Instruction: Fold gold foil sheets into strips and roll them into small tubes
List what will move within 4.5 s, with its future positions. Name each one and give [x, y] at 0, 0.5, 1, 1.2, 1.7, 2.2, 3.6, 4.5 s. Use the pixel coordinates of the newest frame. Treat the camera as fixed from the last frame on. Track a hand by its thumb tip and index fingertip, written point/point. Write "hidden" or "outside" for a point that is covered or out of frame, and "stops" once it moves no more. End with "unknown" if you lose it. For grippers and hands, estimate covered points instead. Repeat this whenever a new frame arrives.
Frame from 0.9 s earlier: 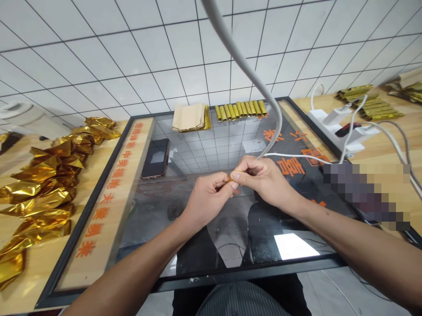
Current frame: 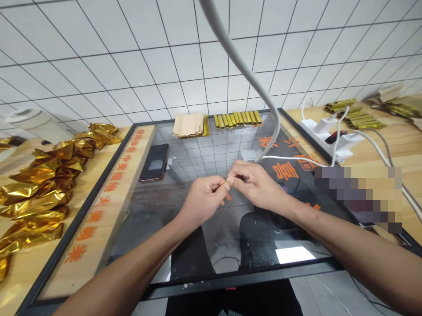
left hand: [230, 185]/[231, 198] [228, 177]/[230, 185] [230, 181]/[231, 191] [229, 181]/[230, 190] [226, 183]/[228, 191] [230, 184]/[231, 192] [222, 181]/[222, 188] [225, 182]/[223, 190]
right hand: [228, 178]/[233, 188] [225, 174]/[229, 178] [224, 174]/[233, 182] [224, 173]/[231, 179] [223, 177]/[229, 182] [226, 169]/[232, 183] [230, 180]/[230, 182] [227, 183]/[229, 189]

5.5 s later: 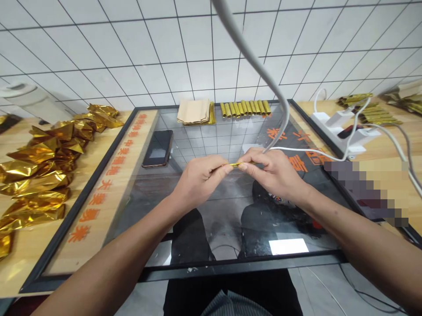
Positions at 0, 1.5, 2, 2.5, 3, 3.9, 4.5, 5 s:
left hand: [232, 167]/[227, 179] [226, 169]/[225, 179] [228, 172]/[223, 185] [229, 172]/[229, 185] [232, 172]/[232, 185] [234, 172]/[233, 184] [234, 169]/[236, 181] [238, 169]/[237, 171]
right hand: [239, 166]/[237, 171] [235, 168]/[235, 168] [236, 167]/[237, 174] [235, 167]/[238, 175] [234, 169]/[238, 174] [231, 165]/[237, 170] [238, 155]/[241, 159] [234, 160]/[235, 154]

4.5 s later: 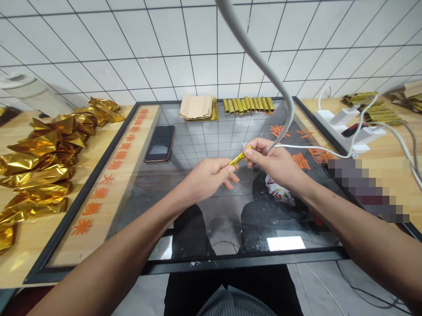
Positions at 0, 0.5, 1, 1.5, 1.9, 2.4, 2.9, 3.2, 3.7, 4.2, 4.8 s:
small rolled gold foil strip: [237, 159] [238, 157] [237, 158] [235, 167] [227, 154] [224, 157] [233, 165] [234, 165] [229, 160] [232, 161] [237, 160]
left hand: [237, 165]/[239, 177] [242, 165]/[240, 167] [241, 167]/[240, 165] [239, 168]/[235, 176] [235, 156]/[232, 159] [233, 162]/[230, 161] [236, 165]/[235, 173] [238, 164]/[237, 173] [236, 162]/[225, 162] [228, 153]/[220, 145] [226, 155]/[226, 151]
right hand: [242, 151]/[245, 155] [238, 156]/[239, 150] [237, 159]/[240, 148] [236, 162]/[237, 152] [233, 167]/[233, 156] [232, 172]/[231, 161] [236, 163]/[238, 148] [237, 163]/[238, 149] [233, 175]/[232, 141] [237, 162]/[230, 154] [244, 149]/[239, 146]

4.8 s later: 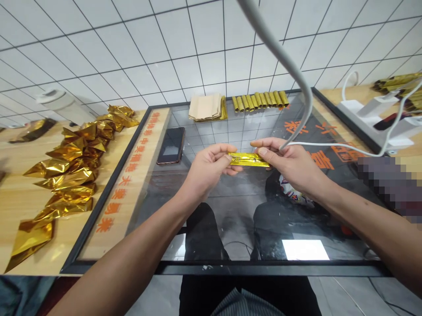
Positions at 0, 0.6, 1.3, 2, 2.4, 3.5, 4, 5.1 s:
small rolled gold foil strip: [249, 160] [241, 149] [246, 149] [246, 150] [245, 156] [246, 158] stops
left hand: [236, 156]/[237, 151] [231, 148]/[228, 145] [235, 150]/[234, 148] [237, 157]/[236, 148] [244, 166]/[240, 152] [247, 166]/[249, 162] stops
right hand: [256, 148]/[250, 146] [252, 155]/[262, 152] [259, 145]/[265, 147] [260, 145]/[265, 146] [253, 156]/[259, 153] [250, 162]/[257, 157] [250, 159]/[257, 158] [250, 164]/[249, 150]

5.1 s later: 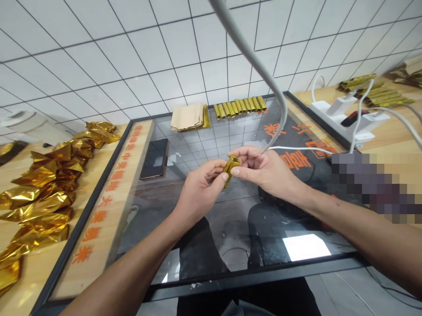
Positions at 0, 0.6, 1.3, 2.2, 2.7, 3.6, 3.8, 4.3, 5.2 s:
small rolled gold foil strip: [229, 169] [230, 170] [227, 163] [220, 162] [223, 160] [225, 161] [225, 161] [227, 161] [224, 167]
left hand: [231, 175]/[233, 170] [231, 176]/[233, 169] [229, 178]/[225, 158] [221, 165]/[215, 160] [215, 160]/[203, 158] [220, 168]/[215, 162] [221, 169]/[218, 163] [222, 171]/[221, 167] [220, 163]/[210, 157]
right hand: [230, 172]/[230, 157] [229, 173]/[234, 162] [237, 157]/[240, 151] [230, 167]/[233, 161] [229, 168]/[231, 164] [227, 166]/[230, 166] [229, 163]/[230, 166] [233, 160]/[229, 164] [227, 169]/[226, 169]

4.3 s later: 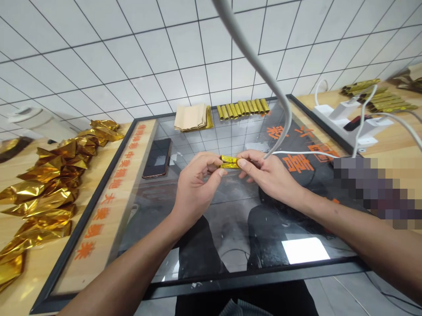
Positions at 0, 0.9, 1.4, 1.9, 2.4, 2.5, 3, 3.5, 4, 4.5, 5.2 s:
small rolled gold foil strip: [230, 162] [227, 167] [230, 164] [232, 164] [232, 166] [232, 166] [227, 169] [226, 168] [224, 156] [230, 158] [229, 155]
left hand: [224, 172]/[224, 168] [223, 164]/[213, 157] [223, 164]/[214, 161] [225, 165]/[217, 163] [223, 164]/[218, 164] [223, 164]/[218, 163] [225, 167]/[218, 157] [225, 166]/[220, 156] [217, 158]/[207, 156] [223, 162]/[213, 159] [222, 162]/[213, 163]
right hand: [236, 161]/[232, 165] [230, 170]/[228, 170] [233, 172]/[229, 165] [234, 170]/[230, 163] [235, 175]/[230, 162] [233, 175]/[229, 165] [227, 178]/[226, 168] [231, 176]/[229, 164] [236, 165]/[243, 150] [238, 159]/[247, 157] [239, 157]/[249, 156]

